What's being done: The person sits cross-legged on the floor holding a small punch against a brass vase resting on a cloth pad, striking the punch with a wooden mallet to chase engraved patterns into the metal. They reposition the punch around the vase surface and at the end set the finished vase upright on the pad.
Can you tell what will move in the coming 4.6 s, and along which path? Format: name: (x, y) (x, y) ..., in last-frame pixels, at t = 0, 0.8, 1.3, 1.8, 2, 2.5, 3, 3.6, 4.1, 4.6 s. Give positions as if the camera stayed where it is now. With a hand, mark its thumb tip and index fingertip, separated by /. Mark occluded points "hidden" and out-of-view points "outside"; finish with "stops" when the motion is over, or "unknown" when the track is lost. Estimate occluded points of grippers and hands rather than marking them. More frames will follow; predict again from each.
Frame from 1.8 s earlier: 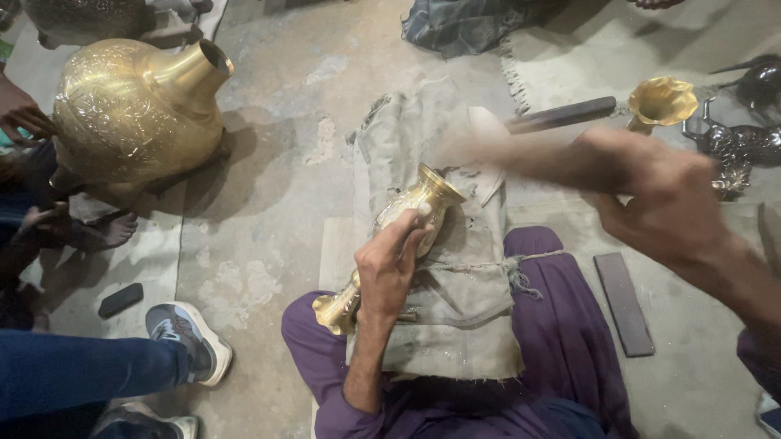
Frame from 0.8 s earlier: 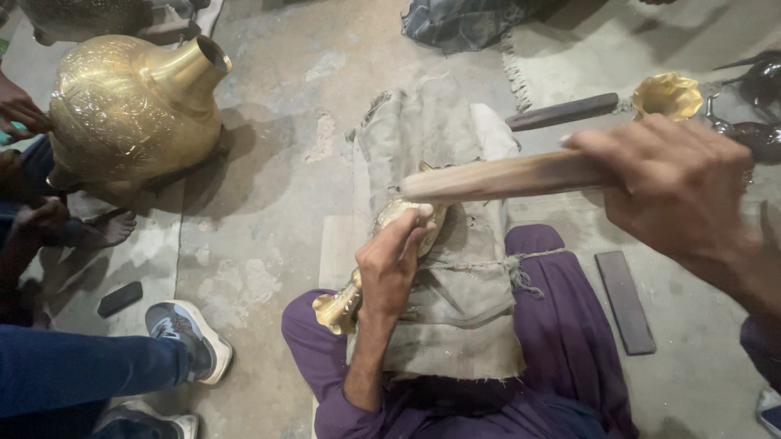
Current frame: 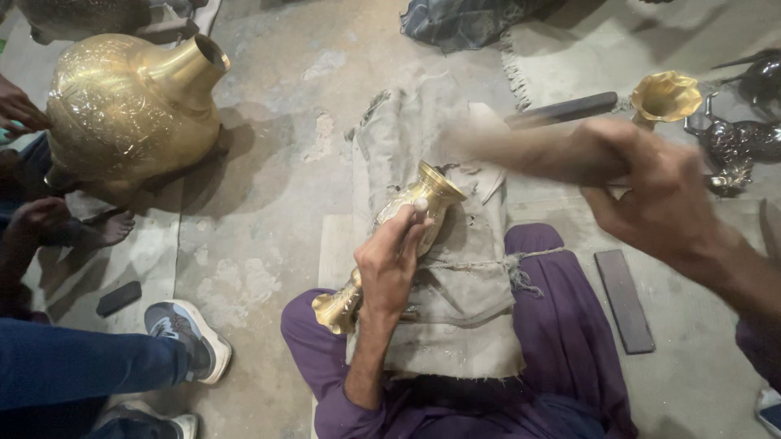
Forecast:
long wooden mallet stick: (555, 154) (563, 163) (557, 150) (567, 165) (559, 151) (565, 150) (566, 176) (559, 179) (541, 201) (475, 139)
small metal chasing punch: (416, 215) (414, 209) (417, 212) (419, 211) (419, 212) (424, 213) (425, 213) (429, 213) (290, 287) (294, 287)
left hand: (421, 226)/(413, 206) (420, 222)/(408, 197) (421, 224)/(410, 202) (422, 224)/(413, 201) (424, 224)/(413, 203) (424, 225)/(419, 203) (426, 224)/(420, 201) (428, 223)/(423, 201) (316, 281)/(288, 276) (317, 285)/(289, 280)
right hand: (571, 175)/(564, 136) (622, 158)/(585, 136) (571, 171)/(569, 130) (611, 160)/(592, 140) (592, 176)/(587, 132) (585, 177)/(582, 141) (607, 163)/(589, 150) (595, 172)/(592, 147) (561, 235)/(570, 200) (461, 196)/(463, 151)

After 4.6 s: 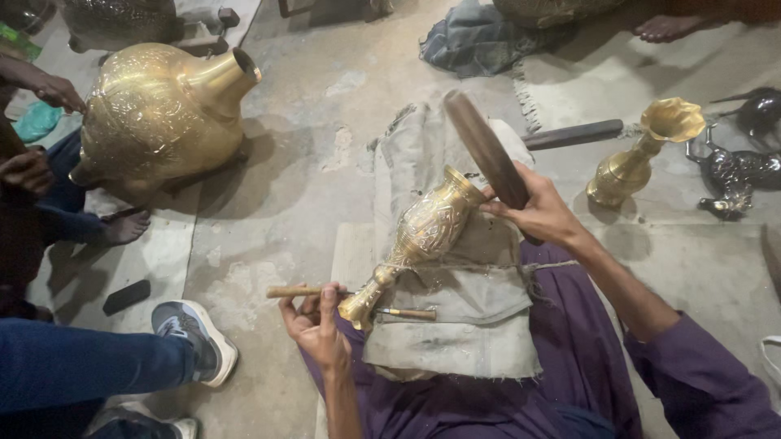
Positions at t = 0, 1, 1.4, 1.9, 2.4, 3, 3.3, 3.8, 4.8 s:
long wooden mallet stick: (491, 155) (470, 147) (480, 154) (468, 139) (516, 231) (533, 148) (473, 173) (438, 161) (451, 147)
small metal chasing punch: (305, 291) (322, 266) (330, 259) (333, 259) (365, 228) (396, 213) stops
left hand: (329, 291)/(301, 284) (343, 269)/(314, 262) (351, 262)/(321, 254) (353, 263)/(327, 254) (388, 239)/(354, 213) (418, 224)/(391, 200) (417, 224)/(388, 200) (418, 225)/(393, 203) (417, 225)/(394, 203)
right hand: (475, 208)/(478, 166) (461, 190)/(474, 158) (464, 193)/(471, 154) (460, 188)/(470, 154) (476, 284)/(485, 273) (530, 244)/(534, 199) (529, 207)/(502, 151) (488, 156)/(433, 125) (514, 153)/(458, 110)

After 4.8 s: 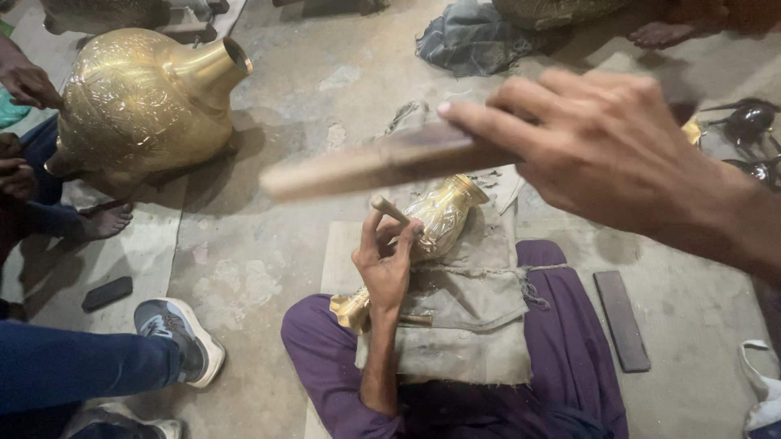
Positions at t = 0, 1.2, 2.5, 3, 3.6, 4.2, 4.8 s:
long wooden mallet stick: (451, 150) (516, 141) (528, 141) (531, 147) (500, 137) (515, 140) (541, 149)
right hand: (515, 157)/(461, 112) (549, 133)/(500, 113) (559, 140)/(514, 114) (551, 145)/(508, 121) (558, 140)/(517, 107) (568, 163)/(523, 128) (576, 144)/(532, 118)

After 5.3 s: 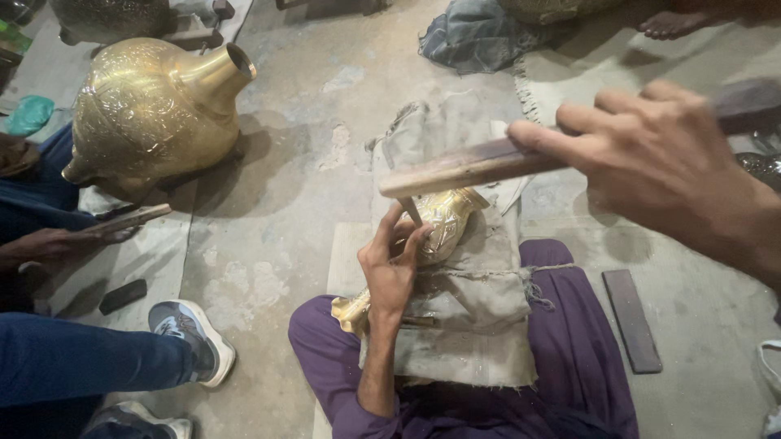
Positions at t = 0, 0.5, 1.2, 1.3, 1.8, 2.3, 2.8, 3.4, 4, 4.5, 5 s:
long wooden mallet stick: (543, 149) (549, 157) (525, 145) (550, 149) (550, 161) (545, 151) (551, 153) (521, 134) (552, 162) stops
right hand: (575, 145)/(527, 118) (587, 163)/(538, 127) (576, 155)/(527, 124) (576, 145)/(535, 126) (590, 165)/(550, 137) (582, 156)/(539, 125) (592, 159)/(549, 129) (586, 162)/(548, 125) (590, 168)/(548, 137) (589, 156)/(561, 130) (591, 162)/(549, 136)

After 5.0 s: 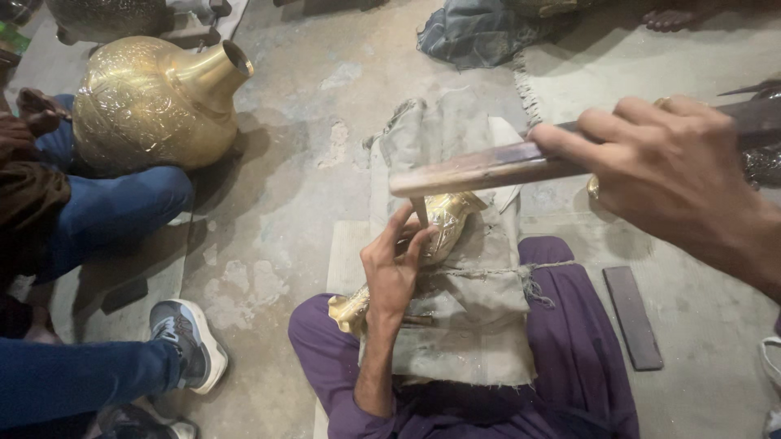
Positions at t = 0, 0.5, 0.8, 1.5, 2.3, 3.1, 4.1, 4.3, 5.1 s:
long wooden mallet stick: (549, 156) (538, 149) (523, 130) (526, 139) (549, 155) (555, 167) (558, 167) (551, 158) (557, 163)
right hand: (591, 158)/(548, 132) (590, 164)/(562, 120) (582, 165)/(556, 111) (586, 174)/(557, 119) (598, 170)/(575, 131) (595, 182)/(574, 143) (595, 186)/(578, 144) (585, 181)/(577, 129) (591, 182)/(574, 136)

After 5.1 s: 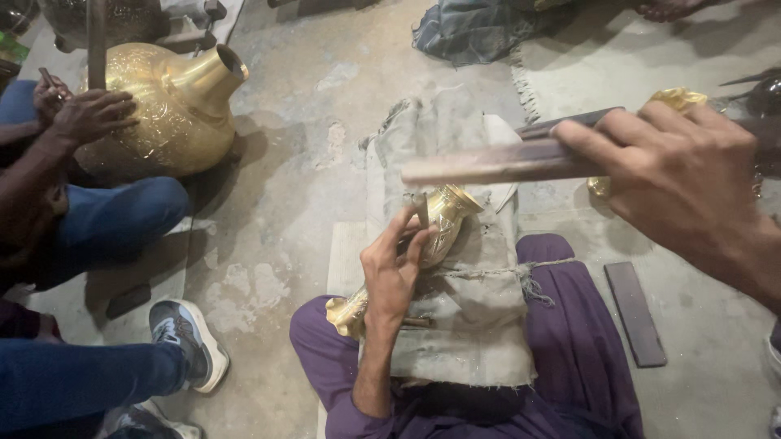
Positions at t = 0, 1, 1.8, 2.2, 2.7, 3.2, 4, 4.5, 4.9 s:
long wooden mallet stick: (555, 160) (556, 166) (560, 133) (554, 156) (553, 164) (548, 153) (556, 168) (552, 149) (557, 168)
right hand: (591, 178)/(572, 132) (598, 179)/(575, 144) (579, 170)/(570, 126) (587, 164)/(571, 129) (587, 173)/(563, 136) (586, 177)/(587, 118) (589, 178)/(572, 139) (588, 188)/(583, 124) (593, 185)/(571, 142)

